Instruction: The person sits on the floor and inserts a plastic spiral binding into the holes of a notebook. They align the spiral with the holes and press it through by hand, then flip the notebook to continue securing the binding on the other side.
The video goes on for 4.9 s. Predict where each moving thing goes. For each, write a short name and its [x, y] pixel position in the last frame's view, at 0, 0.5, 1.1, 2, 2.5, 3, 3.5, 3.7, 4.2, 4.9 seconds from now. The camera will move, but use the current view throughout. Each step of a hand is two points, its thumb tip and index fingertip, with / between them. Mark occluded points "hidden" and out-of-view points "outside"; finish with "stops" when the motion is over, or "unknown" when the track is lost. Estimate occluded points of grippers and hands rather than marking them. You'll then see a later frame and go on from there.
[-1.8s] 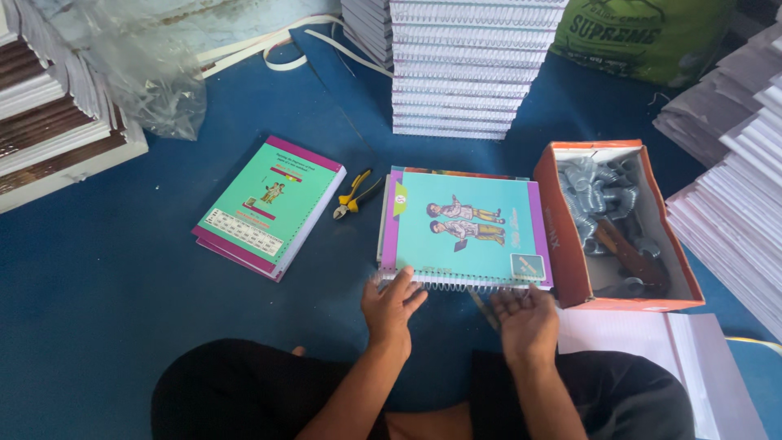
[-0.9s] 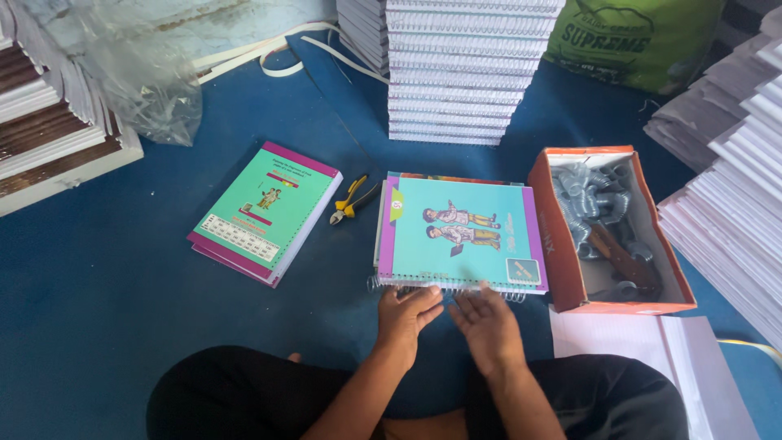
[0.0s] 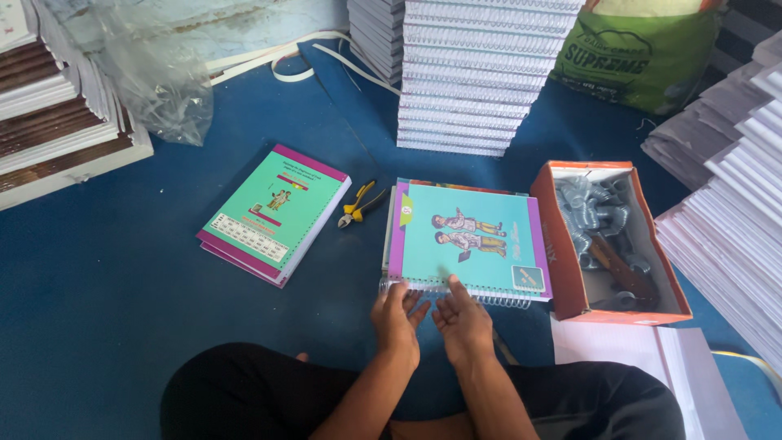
left hand: [400, 279]/[408, 276] [404, 279]/[400, 277] [431, 285]/[420, 277] [439, 297]/[428, 286] [412, 285]/[415, 283] [396, 277]/[401, 279] [398, 273]/[404, 281] [420, 278]/[421, 282] [436, 282]/[437, 282] [415, 279]/[418, 288]
right hand: [457, 284]/[452, 287] [450, 276]/[446, 285] [451, 285]/[442, 285] [487, 283]/[478, 287] [502, 284]/[492, 295] [538, 287]/[521, 295] [495, 287]/[484, 283] [497, 284]/[485, 287] [479, 286]/[472, 290] [492, 292]/[483, 288]

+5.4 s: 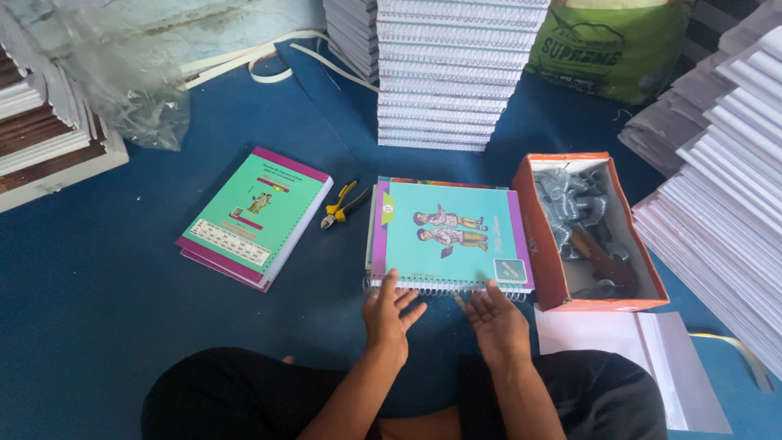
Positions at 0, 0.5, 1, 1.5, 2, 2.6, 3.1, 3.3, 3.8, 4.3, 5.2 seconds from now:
left hand: [395, 276]/[400, 281] [390, 272]/[394, 281] [397, 270]/[402, 277] [409, 273]/[412, 277] [415, 276]/[413, 275] [415, 273]/[419, 285] [393, 272]/[395, 279] [392, 272]/[399, 282] [399, 270]/[393, 279] [394, 275]/[381, 278] [391, 272]/[376, 269]
right hand: [494, 284]/[482, 284] [464, 290]/[460, 288] [448, 278]/[446, 274] [464, 280]/[460, 276] [480, 283]/[473, 283] [530, 284]/[517, 286] [518, 287]/[499, 282] [484, 292]/[476, 286] [450, 286]/[445, 279] [441, 278]/[436, 275] [443, 277]/[435, 279]

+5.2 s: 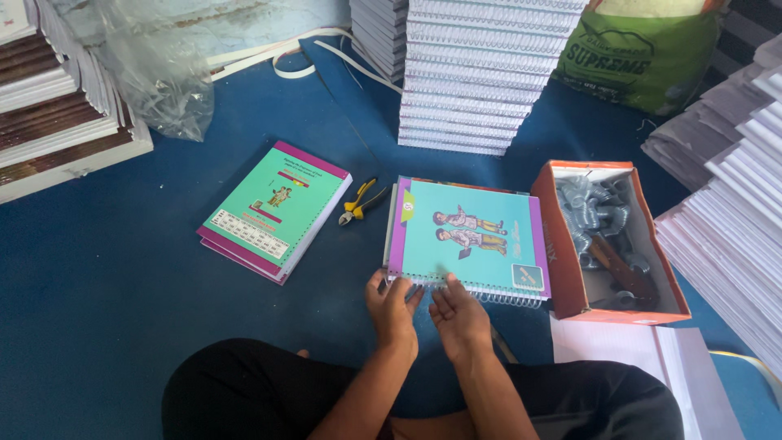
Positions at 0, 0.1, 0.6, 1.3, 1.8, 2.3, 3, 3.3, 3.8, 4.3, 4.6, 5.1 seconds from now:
left hand: [404, 272]/[387, 268] [408, 274]/[387, 272] [402, 272]/[388, 275] [412, 278]/[403, 275] [420, 283]/[410, 275] [415, 274]/[419, 282] [411, 277]/[414, 273] [411, 273]/[415, 282] [402, 273]/[410, 277] [391, 267]/[402, 271] [407, 269]/[407, 273] [389, 258]/[383, 250]
right hand: [454, 278]/[445, 280] [456, 280]/[449, 286] [458, 282]/[451, 282] [477, 289]/[469, 287] [494, 284]/[484, 289] [517, 289]/[500, 295] [549, 288]/[526, 295] [551, 284]/[532, 297] [529, 285]/[514, 286] [522, 282]/[506, 294] [519, 292]/[511, 286] [553, 300]/[565, 264]

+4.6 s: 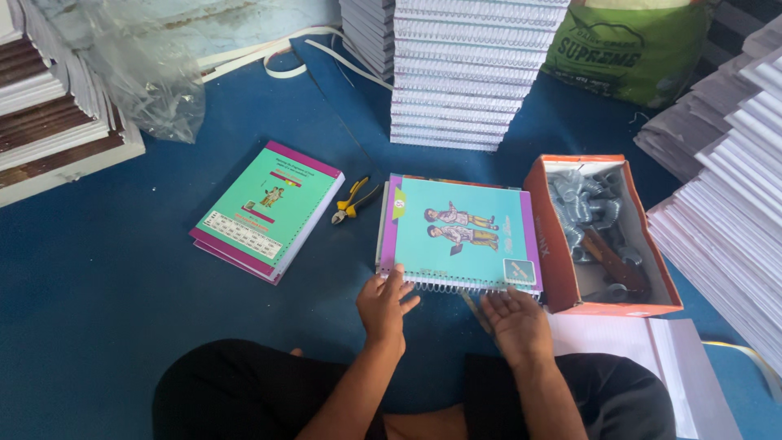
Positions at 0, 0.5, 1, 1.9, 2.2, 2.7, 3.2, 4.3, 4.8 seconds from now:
teal and purple spiral notebook with two cartoon children on the cover: [461, 232] [464, 229] [473, 223] [463, 279] [459, 277] [460, 276] [453, 276] stops
left hand: [400, 267]/[401, 271] [381, 257]/[375, 249] [400, 256]/[393, 228] [399, 274]/[382, 236] [398, 273]/[380, 236] [401, 272]/[394, 256] [394, 267]/[379, 231] [551, 274]/[563, 245] [544, 266]/[548, 254]
right hand: [513, 286]/[505, 281] [547, 294]/[559, 258] [559, 265]/[567, 245] [538, 290]/[549, 250] [524, 292]/[533, 258] [515, 280]/[526, 261] [524, 284]/[537, 247] [532, 282]/[539, 253] [546, 272]/[536, 265]

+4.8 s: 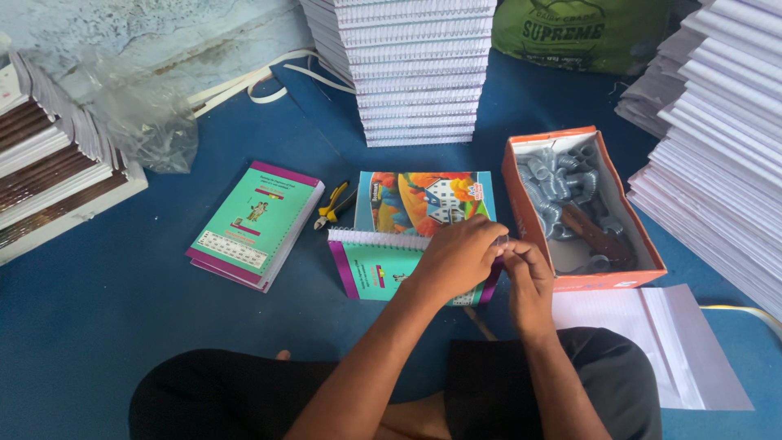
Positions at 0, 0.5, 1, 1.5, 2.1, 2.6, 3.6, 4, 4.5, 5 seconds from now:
left hand: [500, 246]/[503, 234] [495, 253]/[500, 237] [490, 254]/[498, 237] [499, 254]/[497, 248] [498, 252]/[499, 242] [500, 253]/[503, 239] [499, 260]/[494, 244] [497, 260]/[496, 234] [432, 242]/[439, 234] [423, 263]/[451, 220]
right hand: [512, 254]/[502, 248] [511, 253]/[500, 253] [508, 254]/[500, 255] [516, 249]/[502, 248] [522, 247]/[508, 246] [520, 243]/[509, 243] [514, 244]/[506, 247] [510, 251]/[510, 235] [498, 262]/[494, 246] [520, 266]/[548, 242]

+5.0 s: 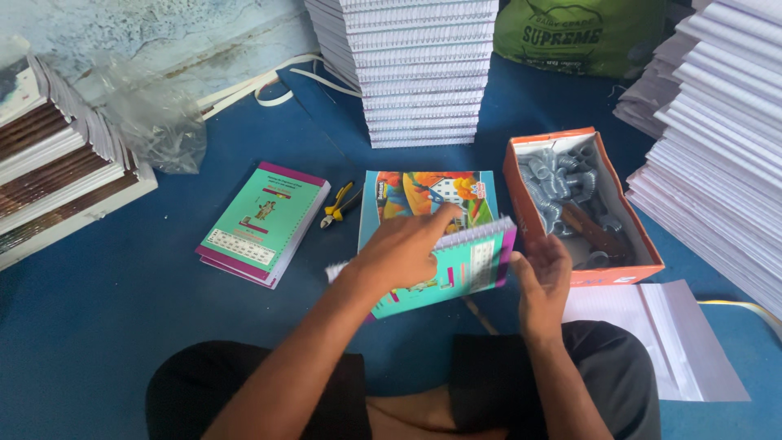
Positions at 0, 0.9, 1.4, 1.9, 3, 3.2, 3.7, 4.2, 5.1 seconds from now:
teal and purple spiral notebook with two cartoon children on the cover: [428, 269] [456, 270] [452, 291] [425, 264] [414, 263] [412, 263] [421, 259] stops
left hand: [425, 255]/[452, 214] [431, 228]/[467, 200] [411, 268]/[422, 255] [401, 257]/[399, 245] [358, 257]/[347, 234] [355, 260]/[344, 234] [360, 257]/[357, 242] [355, 262]/[345, 230] [488, 240]/[494, 213]
right hand: [519, 259]/[546, 237] [471, 272]/[451, 276] [485, 271]/[457, 272] [488, 277]/[505, 245] [471, 266]/[486, 234] [464, 268]/[485, 235] [477, 256]/[488, 239] [489, 259]/[495, 231] [500, 255]/[509, 225]

